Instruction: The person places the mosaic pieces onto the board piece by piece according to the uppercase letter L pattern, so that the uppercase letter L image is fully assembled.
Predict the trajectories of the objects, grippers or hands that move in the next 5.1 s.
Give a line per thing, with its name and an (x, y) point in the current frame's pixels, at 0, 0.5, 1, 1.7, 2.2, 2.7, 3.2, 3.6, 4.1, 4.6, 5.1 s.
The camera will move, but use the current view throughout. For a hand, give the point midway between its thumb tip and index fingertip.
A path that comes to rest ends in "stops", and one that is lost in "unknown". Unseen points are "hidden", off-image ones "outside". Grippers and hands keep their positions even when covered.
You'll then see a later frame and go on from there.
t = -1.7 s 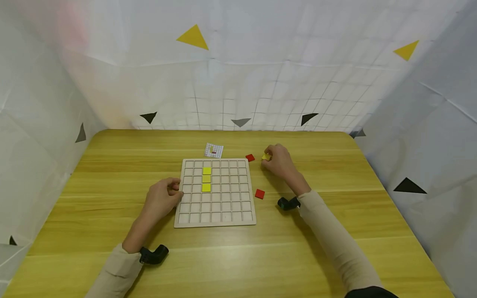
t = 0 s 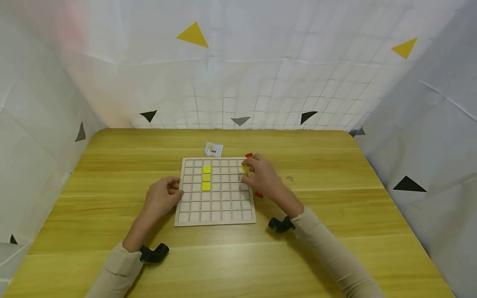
yellow square tile: (247, 169) (237, 176) (227, 183) (214, 189) (207, 193) stops
right hand: (249, 171) (239, 178) (229, 185) (216, 192) (209, 195) (207, 196) (207, 197) (208, 196) (213, 195) (230, 187) (246, 185)

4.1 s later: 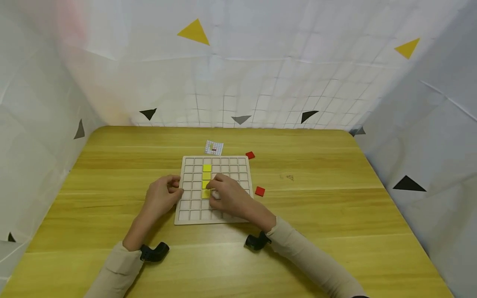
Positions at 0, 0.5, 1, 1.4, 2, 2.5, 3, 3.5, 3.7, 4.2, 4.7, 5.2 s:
red square tile: (259, 191) (259, 191) (259, 191) (259, 191) (259, 191) (260, 191) (262, 189) (259, 186) (256, 185) (248, 186) (239, 188) (230, 191)
right hand: (213, 194) (230, 186) (246, 185) (257, 185) (264, 192) (263, 192) (265, 190) (262, 188) (259, 187) (249, 188) (241, 190) (231, 193)

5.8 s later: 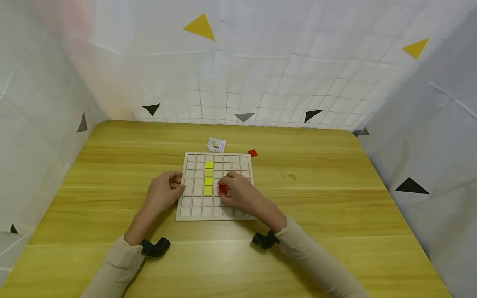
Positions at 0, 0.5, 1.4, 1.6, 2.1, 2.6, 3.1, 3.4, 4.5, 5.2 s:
right hand: (225, 191) (221, 192) (221, 193) (222, 191) (230, 185) (243, 175) (254, 169) (259, 165) (259, 153) (255, 154)

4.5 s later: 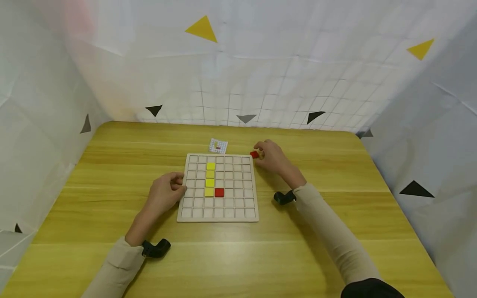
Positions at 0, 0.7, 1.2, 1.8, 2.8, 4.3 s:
red square tile: (254, 155) (255, 154) (257, 154) (260, 159) (244, 178) (229, 192)
right hand: (260, 154) (257, 156) (259, 157) (261, 161) (245, 182) (232, 195)

